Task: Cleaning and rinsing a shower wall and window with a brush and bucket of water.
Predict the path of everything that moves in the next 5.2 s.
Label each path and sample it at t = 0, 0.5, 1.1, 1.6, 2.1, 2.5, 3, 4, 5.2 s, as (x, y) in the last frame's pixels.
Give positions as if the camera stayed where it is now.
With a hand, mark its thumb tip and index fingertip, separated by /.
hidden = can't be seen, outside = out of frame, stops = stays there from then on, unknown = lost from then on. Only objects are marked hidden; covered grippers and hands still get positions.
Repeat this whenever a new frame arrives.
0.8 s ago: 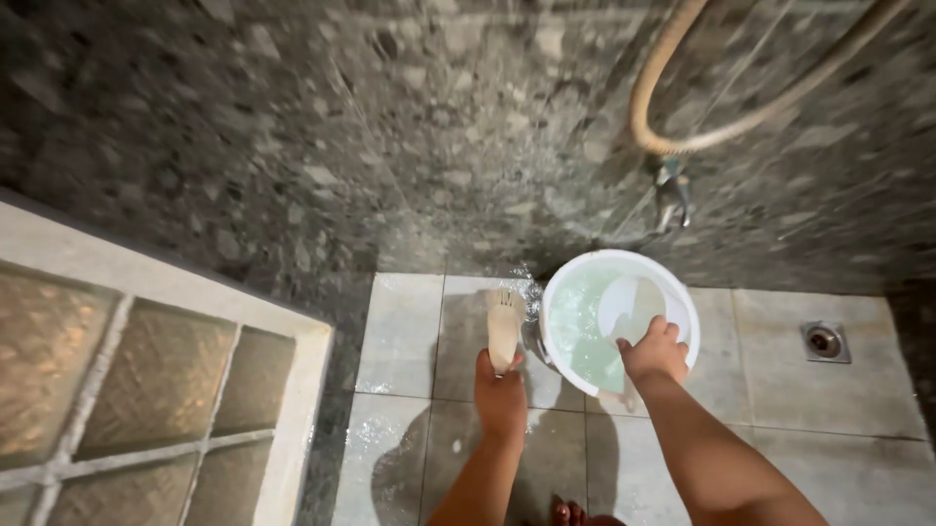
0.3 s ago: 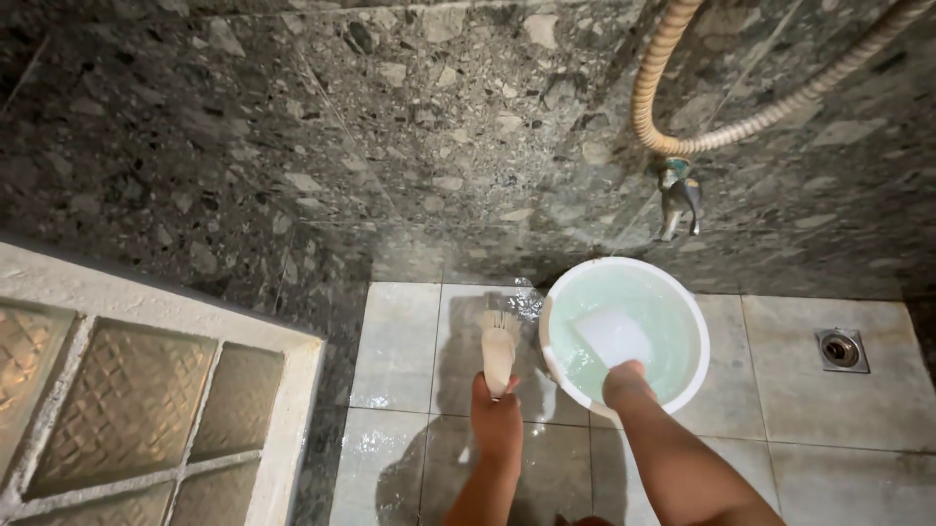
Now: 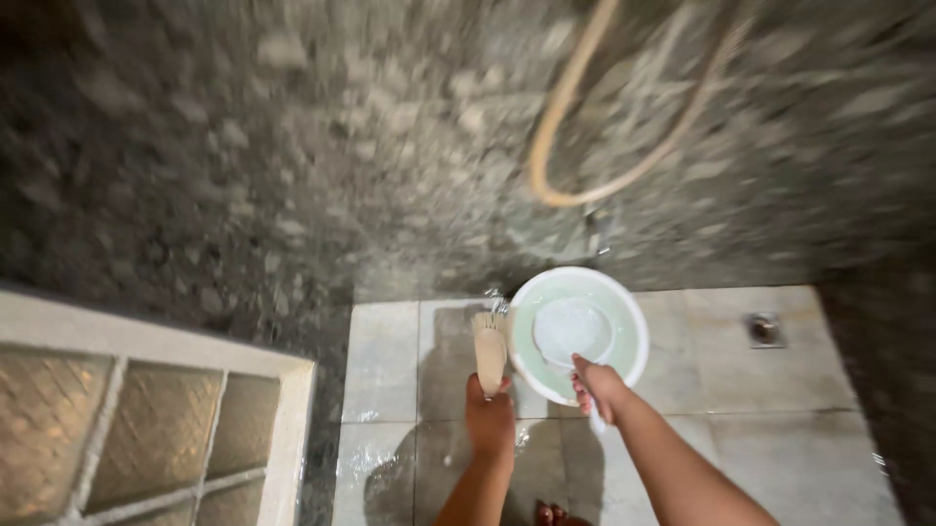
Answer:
white scrub brush: (490, 352) (617, 282) hidden outside outside outside outside outside outside
white plastic water dipper: (572, 336) (861, 272) hidden hidden hidden hidden hidden hidden hidden
left hand: (501, 398)/(499, 378) (619, 360)/(607, 336) unknown
right hand: (576, 357)/(576, 380) (835, 348)/(844, 361) unknown

